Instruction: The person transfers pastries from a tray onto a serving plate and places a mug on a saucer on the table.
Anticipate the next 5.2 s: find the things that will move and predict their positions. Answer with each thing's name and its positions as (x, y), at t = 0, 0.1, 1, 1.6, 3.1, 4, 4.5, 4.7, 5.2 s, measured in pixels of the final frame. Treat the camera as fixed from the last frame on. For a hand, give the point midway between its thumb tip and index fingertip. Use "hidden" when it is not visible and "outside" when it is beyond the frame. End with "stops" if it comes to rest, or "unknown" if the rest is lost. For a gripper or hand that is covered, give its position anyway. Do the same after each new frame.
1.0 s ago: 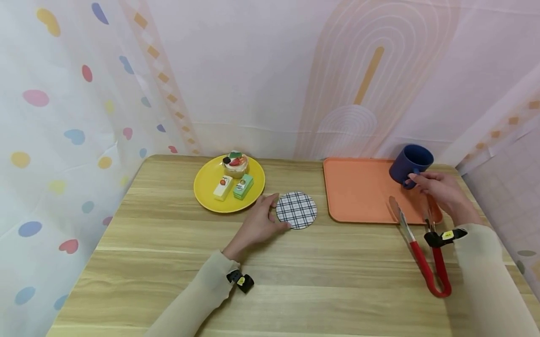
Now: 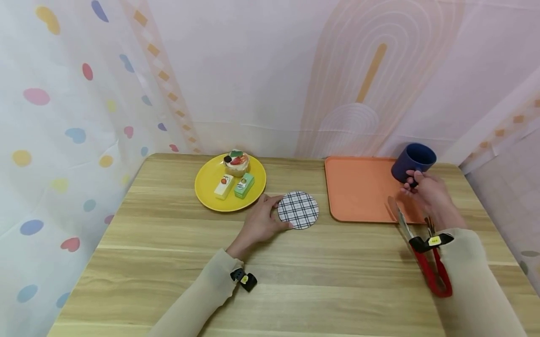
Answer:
dark blue mug: (413, 163) (414, 162) (412, 158) (412, 156) (386, 163) (363, 172) (347, 179) (340, 181) (326, 184)
right hand: (394, 171) (394, 171) (396, 167) (398, 168) (377, 182) (357, 192) (343, 198) (336, 199) (322, 202)

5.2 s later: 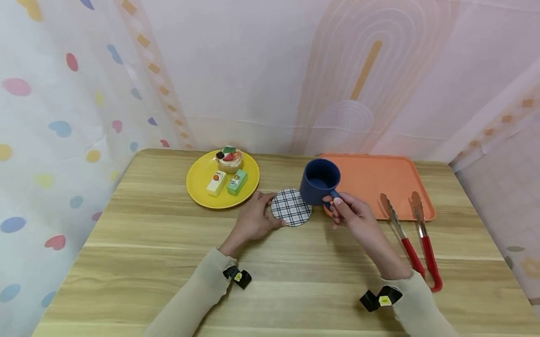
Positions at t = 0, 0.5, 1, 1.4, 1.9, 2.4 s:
dark blue mug: (320, 182) (304, 188) (295, 194) stops
right hand: (315, 199) (302, 204) (293, 210) (291, 211) (294, 214) (298, 218)

